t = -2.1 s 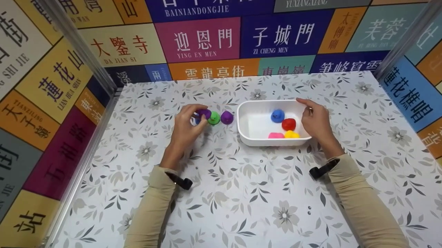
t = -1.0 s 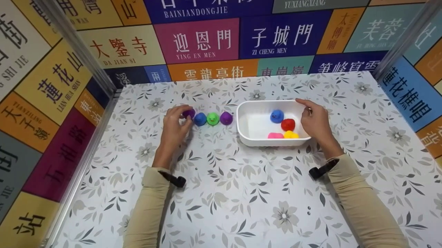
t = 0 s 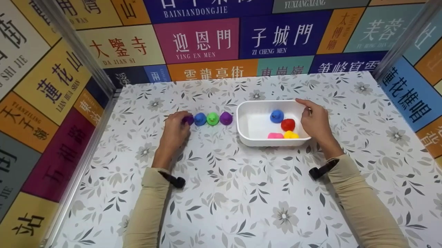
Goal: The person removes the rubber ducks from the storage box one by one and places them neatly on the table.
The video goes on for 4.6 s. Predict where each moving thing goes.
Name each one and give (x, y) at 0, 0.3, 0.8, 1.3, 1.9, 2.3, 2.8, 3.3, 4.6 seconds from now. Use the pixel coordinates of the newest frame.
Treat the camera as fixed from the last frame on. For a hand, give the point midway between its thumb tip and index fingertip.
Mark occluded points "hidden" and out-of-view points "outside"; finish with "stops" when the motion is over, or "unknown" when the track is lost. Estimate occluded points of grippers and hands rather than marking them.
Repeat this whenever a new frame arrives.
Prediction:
left hand: (194, 116) (194, 116) (194, 115) (202, 110) (229, 113) (245, 117) (264, 122) (279, 124) (283, 131)

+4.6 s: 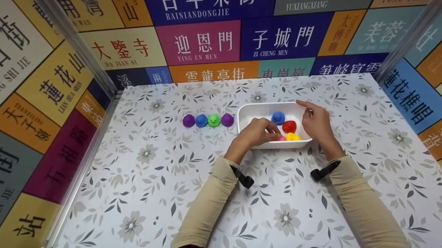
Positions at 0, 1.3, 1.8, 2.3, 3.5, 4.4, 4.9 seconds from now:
pink rubber duck: (281, 138) (273, 133) (273, 133) (271, 130) (259, 116) (241, 115) (235, 117)
left hand: (284, 133) (283, 130) (280, 128) (279, 127) (266, 115) (250, 111) (243, 113)

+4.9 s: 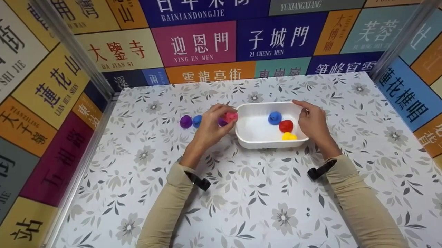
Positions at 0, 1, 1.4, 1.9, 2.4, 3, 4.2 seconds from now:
pink rubber duck: (231, 117) (223, 121) (225, 128) (225, 131) stops
left hand: (240, 113) (232, 118) (234, 125) (234, 130) (232, 129) (233, 128) (231, 117)

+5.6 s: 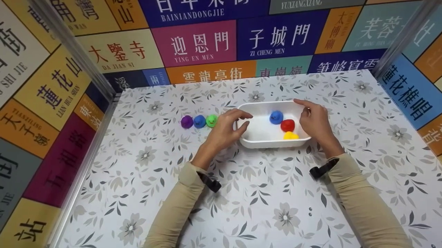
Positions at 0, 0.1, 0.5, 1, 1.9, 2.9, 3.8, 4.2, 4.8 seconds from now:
yellow rubber duck: (291, 136) (291, 136) (291, 136) (291, 136) hidden (283, 130) (284, 124) (283, 123) (271, 124)
left hand: (254, 117) (257, 117) (267, 119) (280, 122) (304, 134) (294, 132) (289, 124) (288, 122) (278, 124)

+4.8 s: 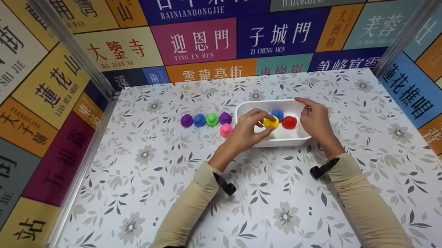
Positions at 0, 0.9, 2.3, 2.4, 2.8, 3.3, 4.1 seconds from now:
yellow rubber duck: (271, 123) (253, 122) (225, 120) (224, 121) (217, 124) (212, 130) (212, 131)
left hand: (278, 123) (260, 121) (232, 119) (230, 120) (224, 122) (220, 127) (220, 128)

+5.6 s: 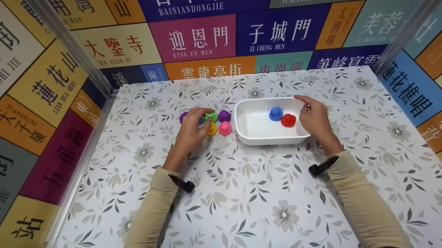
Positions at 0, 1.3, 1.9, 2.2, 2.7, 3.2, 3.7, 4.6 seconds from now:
blue rubber duck: (276, 114) (276, 114) (276, 114) (276, 114) (276, 115) (275, 115) (273, 111) (247, 100)
left hand: (217, 113) (252, 110) (276, 110) (283, 111) (282, 113) (278, 112) (277, 109) (252, 99)

